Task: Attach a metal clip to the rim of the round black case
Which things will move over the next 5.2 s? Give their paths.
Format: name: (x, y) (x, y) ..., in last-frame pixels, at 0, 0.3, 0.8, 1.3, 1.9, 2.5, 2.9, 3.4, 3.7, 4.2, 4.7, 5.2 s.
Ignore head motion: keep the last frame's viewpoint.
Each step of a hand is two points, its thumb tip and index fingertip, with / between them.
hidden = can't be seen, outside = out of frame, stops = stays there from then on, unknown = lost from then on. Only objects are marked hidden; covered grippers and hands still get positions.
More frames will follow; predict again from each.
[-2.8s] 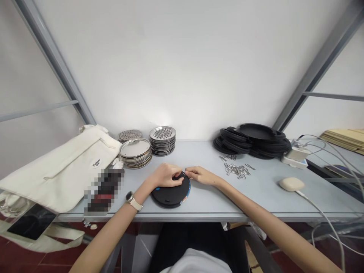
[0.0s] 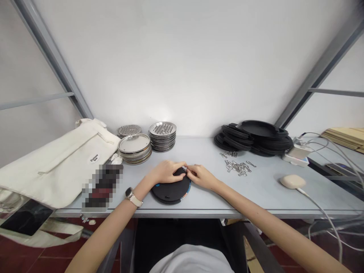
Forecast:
small metal clip: (185, 168) (185, 168) (185, 169) (185, 169) (185, 169) (182, 179) (184, 169) (184, 172) (183, 168) (184, 168) (185, 168) (185, 172)
left hand: (184, 175)/(186, 169) (183, 175)/(184, 170) (183, 174)/(184, 171) (181, 174)/(182, 172) (181, 175)/(181, 172) (178, 180)/(181, 177) (180, 175)/(183, 170) (178, 177)/(184, 171) (178, 175)/(183, 171) (182, 174)/(180, 172) (182, 174)/(184, 171) (181, 177)/(181, 176)
right hand: (187, 171)/(191, 178) (187, 172)/(192, 178) (187, 172)/(193, 177) (188, 173)/(192, 175) (187, 172)/(193, 175) (186, 179)/(188, 183) (186, 170)/(190, 176) (186, 174)/(189, 179) (187, 171)/(190, 176) (186, 169)/(190, 176) (186, 171)/(188, 179) (186, 174)/(189, 181)

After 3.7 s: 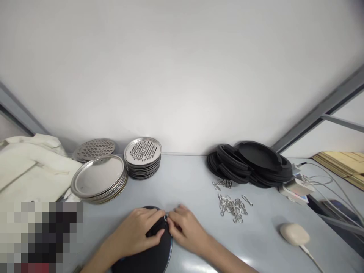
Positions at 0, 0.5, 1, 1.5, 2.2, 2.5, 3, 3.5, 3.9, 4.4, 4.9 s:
small metal clip: (166, 217) (166, 222) (167, 223) (167, 228) stops
left hand: (158, 233)/(165, 224) (162, 233)/(161, 228) (162, 239)/(166, 229) (161, 243)/(161, 237) (162, 243)/(161, 234) (162, 243)/(162, 235) (161, 243)/(164, 233) (163, 247)/(167, 231) (162, 245)/(165, 234) (162, 241)/(165, 227) (162, 241)/(166, 228)
right hand: (170, 224)/(173, 234) (170, 224)/(173, 236) (168, 229)/(170, 242) (168, 233)/(172, 244) (169, 233)/(171, 241) (169, 234)/(171, 240) (168, 235)/(170, 242) (169, 233)/(171, 240) (169, 233)/(169, 236) stops

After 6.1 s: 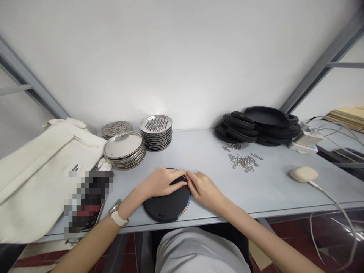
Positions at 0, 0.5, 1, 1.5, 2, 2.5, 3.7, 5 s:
right hand: (188, 179)/(188, 184) (188, 178)/(188, 185) (188, 178)/(189, 186) (188, 178)/(187, 185) (188, 178)/(185, 181) (188, 179)/(182, 179) (188, 179)/(186, 184) (188, 179)/(189, 186)

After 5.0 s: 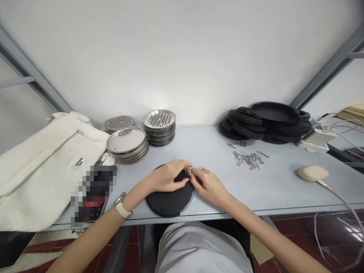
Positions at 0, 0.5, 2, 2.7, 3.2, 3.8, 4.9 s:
right hand: (191, 175)/(193, 182) (192, 176)/(189, 179) (191, 174)/(187, 176) (190, 174)/(190, 179) (191, 174)/(192, 182) (191, 174)/(192, 182) (190, 173)/(196, 183)

